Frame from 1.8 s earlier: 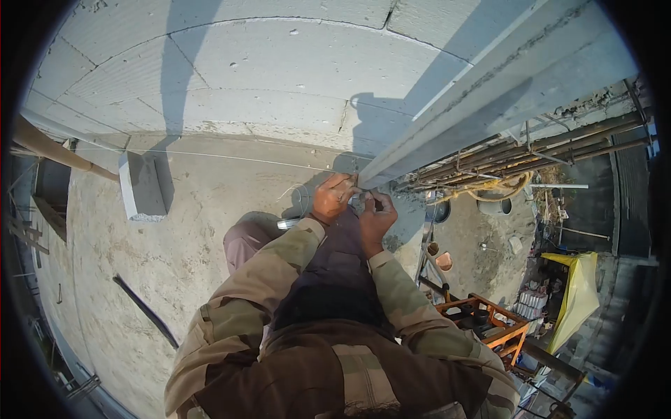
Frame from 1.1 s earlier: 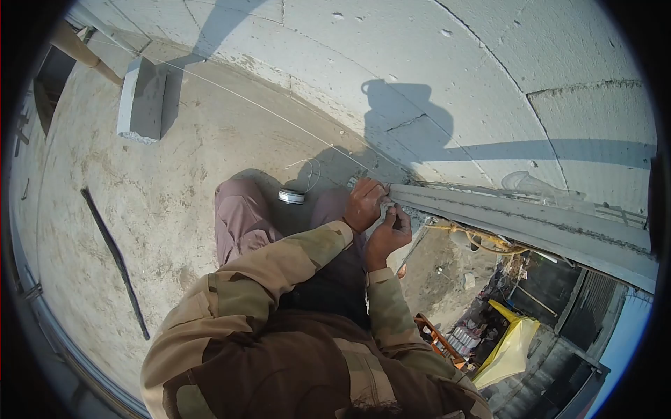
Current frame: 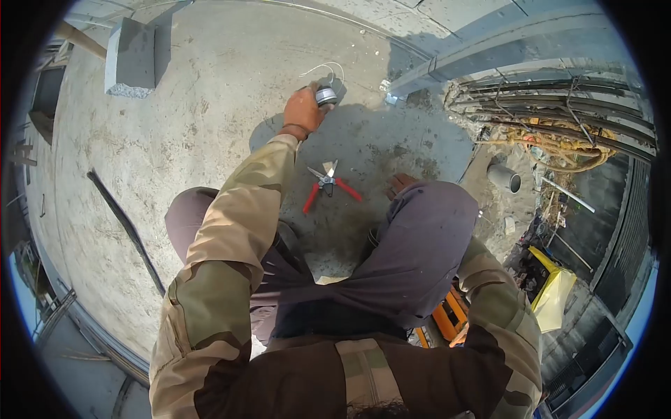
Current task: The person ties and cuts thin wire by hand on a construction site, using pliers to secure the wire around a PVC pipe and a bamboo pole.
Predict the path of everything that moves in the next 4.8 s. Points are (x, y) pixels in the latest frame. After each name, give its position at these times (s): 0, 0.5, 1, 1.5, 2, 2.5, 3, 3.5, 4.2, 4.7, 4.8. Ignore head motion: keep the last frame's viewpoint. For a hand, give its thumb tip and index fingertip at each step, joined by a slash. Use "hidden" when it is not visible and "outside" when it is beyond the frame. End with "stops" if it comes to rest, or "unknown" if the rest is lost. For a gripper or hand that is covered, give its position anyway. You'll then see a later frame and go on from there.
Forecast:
spool of white string: (325, 96) (196, 99) (71, 343) hidden hidden hidden hidden hidden hidden hidden hidden
red-handled cutting pliers: (328, 183) (340, 174) hidden hidden hidden hidden hidden hidden hidden hidden hidden
left hand: (328, 107)/(318, 89) (187, 91)/(185, 82) (63, 353)/(64, 331) unknown
right hand: (387, 190)/(388, 185) (358, 176)/(359, 173) unknown

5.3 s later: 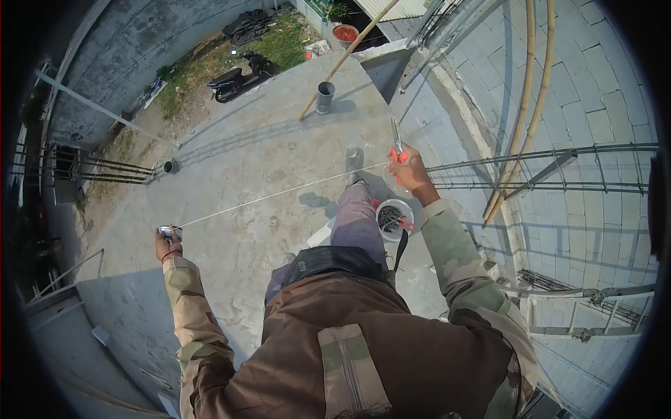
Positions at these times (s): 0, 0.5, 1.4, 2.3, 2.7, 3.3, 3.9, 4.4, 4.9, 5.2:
spool of white string: (169, 233) (243, 167) (297, 108) (271, 152) (274, 146) stops
red-handled cutting pliers: (398, 150) (382, 101) (327, 118) (327, 120) (315, 118) (331, 128) (339, 122) (345, 115) stops
left hand: (160, 231)/(155, 226) (239, 161)/(236, 166) (310, 133)/(311, 122) (267, 149)/(264, 145) (313, 123)/(315, 123) (319, 139)/(322, 140) (305, 139)/(308, 139) (311, 136)/(314, 137) (310, 135)/(313, 137) (304, 140)/(305, 140)
right hand: (388, 163)/(389, 157) (382, 98)/(381, 94) (331, 121)/(329, 120) (334, 122)/(331, 122) (320, 122)/(318, 121) (335, 126)/(332, 127) (340, 123)/(335, 115) (319, 132)/(318, 133) (329, 126)/(329, 127) (335, 90)/(337, 90)

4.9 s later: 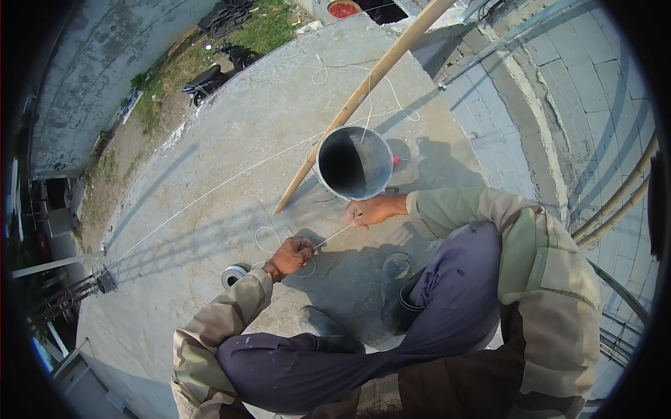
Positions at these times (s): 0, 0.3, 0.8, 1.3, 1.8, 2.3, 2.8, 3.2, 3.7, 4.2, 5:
short piece of dark tie wire: hidden hidden hidden hidden hidden hidden hidden (237, 113) (195, 227) (189, 236) (208, 218)
long white string line: (241, 174) (241, 174) (239, 177) (203, 196) (182, 212) (202, 198) (195, 202) (180, 212) (160, 230) (149, 242) (156, 234)
left hand: (311, 252)/(317, 254) (297, 262)/(300, 257) (287, 281)/(289, 263) (180, 270)/(174, 254) (235, 254)/(233, 245) (219, 222)/(220, 205) (325, 86)/(318, 75) (182, 116)/(182, 112) (167, 212)/(172, 203) (155, 227)/(164, 218) (179, 212)/(182, 196)
right hand: (354, 225)/(354, 225) (362, 117)/(364, 116) (328, 65)/(329, 64) (438, 92)/(433, 91) (397, 51)/(396, 51) (353, 64)/(348, 58) (340, 87)/(336, 83) (416, 46)/(418, 43) (211, 235)/(207, 219) (214, 240)/(217, 235) (228, 228)/(232, 221)

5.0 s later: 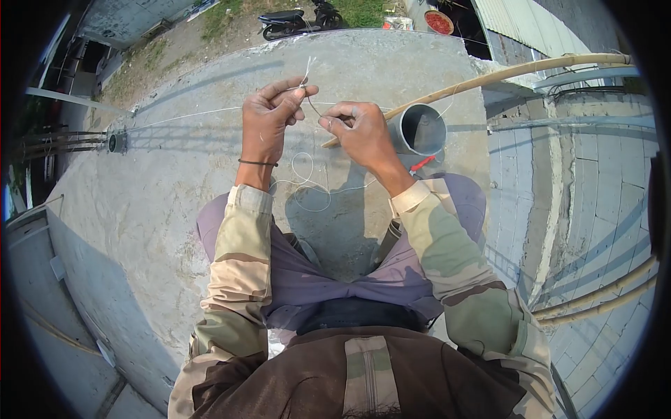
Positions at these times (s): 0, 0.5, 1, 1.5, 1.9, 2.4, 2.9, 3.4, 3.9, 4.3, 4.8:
red-handled cutting pliers: (417, 167) (417, 167) (417, 167) (417, 167) (417, 167) (408, 178) (390, 212) (348, 224) (317, 219) (317, 209) (318, 183)
short piece of dark tie wire: (313, 107) (319, 107) (307, 100) (307, 99) (280, 91) (228, 117) (174, 153) (228, 143) (303, 164) hidden hidden
long white string line: (215, 111) (210, 110) (200, 113) (198, 114) (279, 108) (274, 111) (230, 114) (197, 119) (223, 124) (224, 124) (211, 127)
left hand: (301, 89)/(301, 82) (312, 90)/(314, 92) (295, 84)/(298, 79) (291, 86)/(294, 83) (249, 76)/(247, 78) (146, 120)/(149, 122) (163, 136)/(159, 135) (214, 122)/(221, 122) (282, 157)/(279, 158) (282, 153)/(276, 157) (272, 165)/(269, 165)
right hand: (323, 122)/(325, 120) (329, 118)/(332, 116) (322, 114)/(325, 114) (318, 113)/(321, 111) (351, 136)/(346, 125) (403, 197)/(421, 157) (384, 215)/(399, 202) (343, 218)/(330, 231) (307, 217)/(297, 179) (306, 201)/(303, 189) (303, 199)/(297, 170)

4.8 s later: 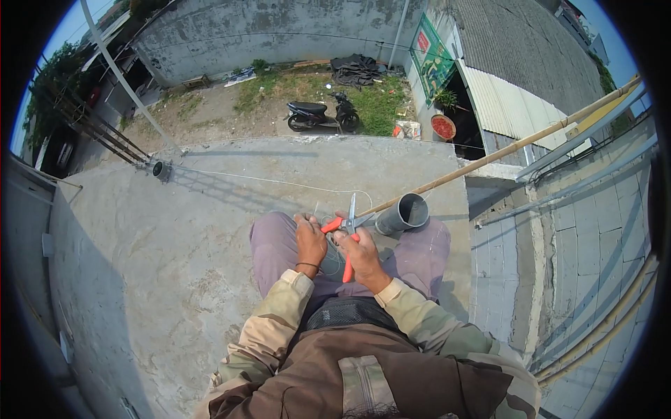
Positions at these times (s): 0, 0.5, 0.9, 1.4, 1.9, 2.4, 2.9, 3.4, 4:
red-handled cutting pliers: (349, 227) (348, 235) (370, 224) (351, 237) (349, 238) (347, 236) (343, 237) stops
short piece of dark tie wire: hidden hidden (309, 206) (319, 200) (332, 201) (331, 207) hidden hidden hidden
left hand: (316, 219)/(313, 219) (320, 217)/(320, 220) (309, 202)/(310, 203) (320, 201)/(321, 199) (331, 200)/(326, 199) (333, 211)/(328, 208) (329, 214)/(326, 213) (331, 215)/(327, 212) (327, 224)/(328, 222)
right hand: (340, 233)/(336, 220) (335, 243)/(330, 231) (375, 221)/(361, 237) (361, 243)/(337, 244) (339, 252)/(343, 256) (336, 243)/(342, 253) (335, 253)/(337, 261) (335, 249)/(343, 253) (337, 254)/(338, 259)

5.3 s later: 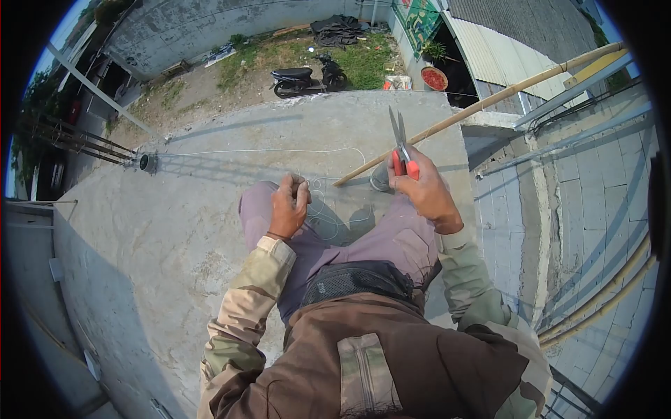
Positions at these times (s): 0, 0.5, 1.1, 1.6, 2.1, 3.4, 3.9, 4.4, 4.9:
short piece of dark tie wire: hidden hidden (354, 186) (341, 199) (357, 214) (380, 213) hidden hidden hidden
long white string line: (273, 150) (291, 146) (306, 144) (298, 147) (299, 146) (310, 146) (299, 143) (289, 145) (270, 142)
left hand: (303, 185)/(304, 186) (367, 200)/(365, 201) (343, 170)/(347, 172) (317, 187)/(319, 189) (353, 207)/(353, 210) (338, 196)/(338, 196) (316, 159)/(317, 162) (356, 193)/(355, 201) (342, 165)/(345, 168)
right hand: (394, 176)/(395, 167) (444, 251)/(450, 252) (384, 223)/(387, 220) (357, 215)/(361, 211) (360, 228)/(363, 222) (392, 216)/(391, 210) (367, 211)/(366, 209) (372, 202)/(374, 201) (369, 150)/(368, 151)

